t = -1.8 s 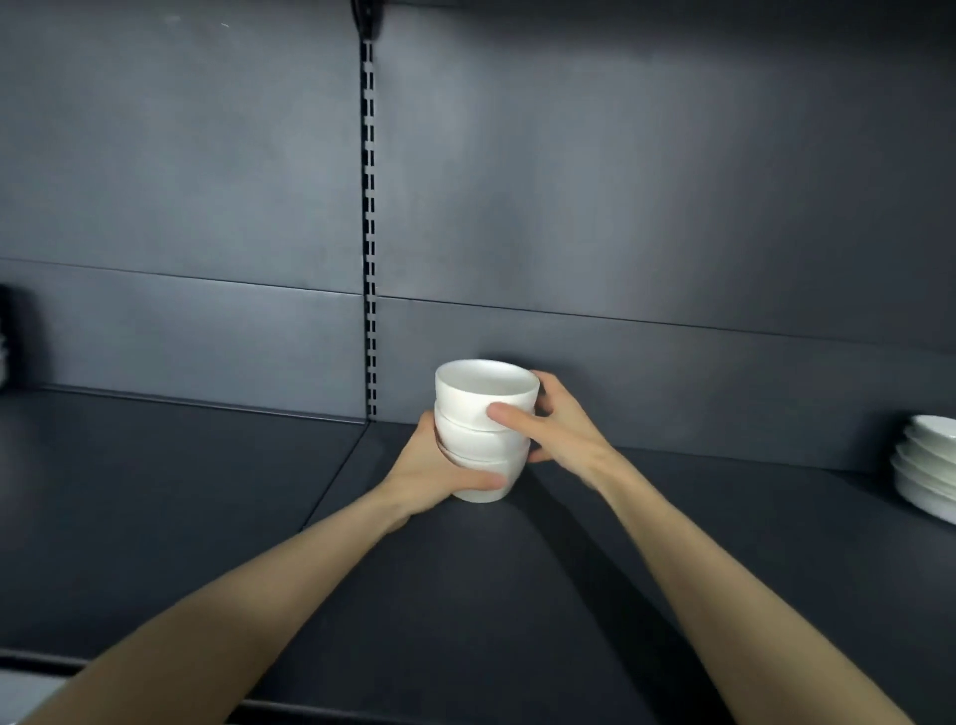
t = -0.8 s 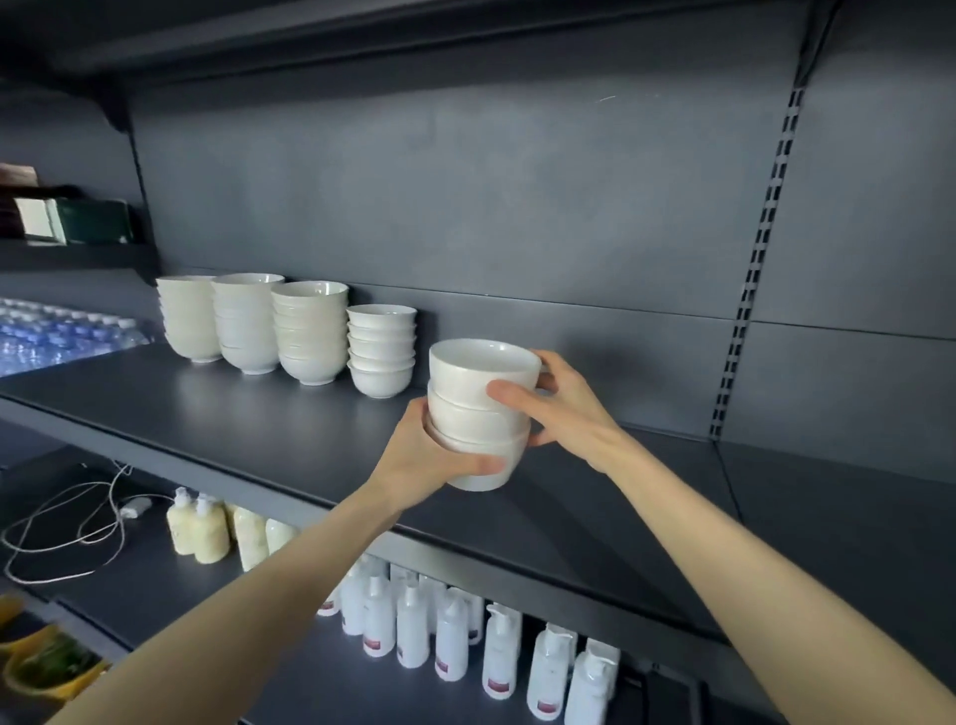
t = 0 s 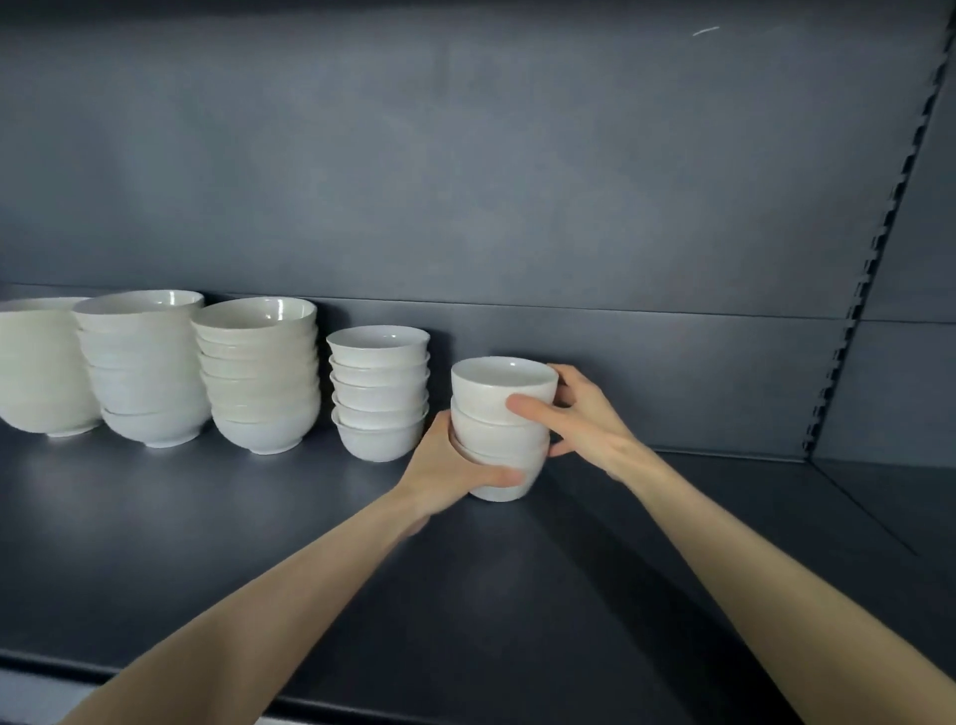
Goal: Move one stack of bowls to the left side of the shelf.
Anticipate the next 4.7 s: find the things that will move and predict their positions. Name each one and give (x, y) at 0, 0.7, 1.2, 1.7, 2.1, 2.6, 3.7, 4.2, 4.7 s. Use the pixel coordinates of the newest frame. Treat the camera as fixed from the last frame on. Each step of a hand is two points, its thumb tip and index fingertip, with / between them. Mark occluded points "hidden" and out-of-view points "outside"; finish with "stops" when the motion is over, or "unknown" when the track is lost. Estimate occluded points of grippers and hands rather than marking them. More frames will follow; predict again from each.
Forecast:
stack of three deep white bowls: (502, 426) (481, 409) (482, 408) (483, 407) (483, 407) (481, 407) hidden hidden hidden
left hand: (519, 481)/(490, 416) (494, 456)/(462, 407) (494, 448)/(458, 403) (494, 448)/(462, 401) (495, 450)/(463, 404) (487, 454)/(467, 432) outside outside outside
right hand: (508, 399)/(526, 367) (483, 386)/(511, 359) (486, 381)/(509, 358) (483, 382)/(510, 357) (478, 382)/(510, 357) (482, 381)/(524, 350) outside unknown

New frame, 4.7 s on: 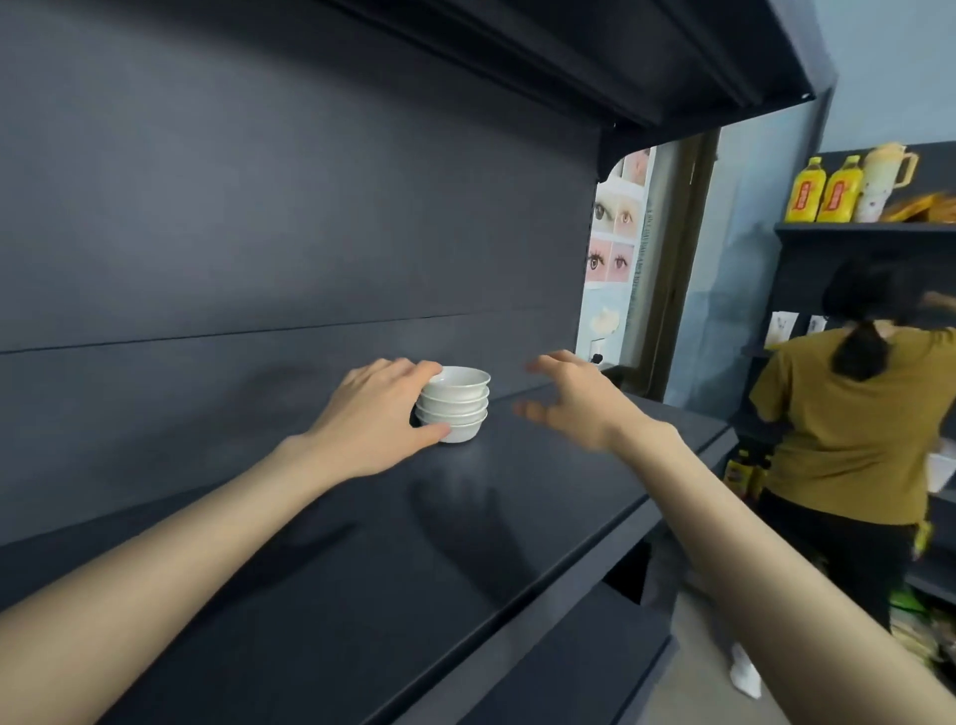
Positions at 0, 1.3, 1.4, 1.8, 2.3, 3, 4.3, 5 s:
stack of four shallow white bowls: (454, 404) (451, 402) (453, 403) (460, 406) (380, 513) hidden hidden hidden
left hand: (455, 415)/(442, 355) (474, 427)/(451, 383) (482, 423)/(450, 383) (503, 424)/(449, 390) (471, 539)/(368, 490) unknown
right hand: (513, 405)/(526, 364) (463, 390)/(455, 362) (461, 391)/(455, 363) (474, 384)/(455, 365) (430, 484)/(365, 460) unknown

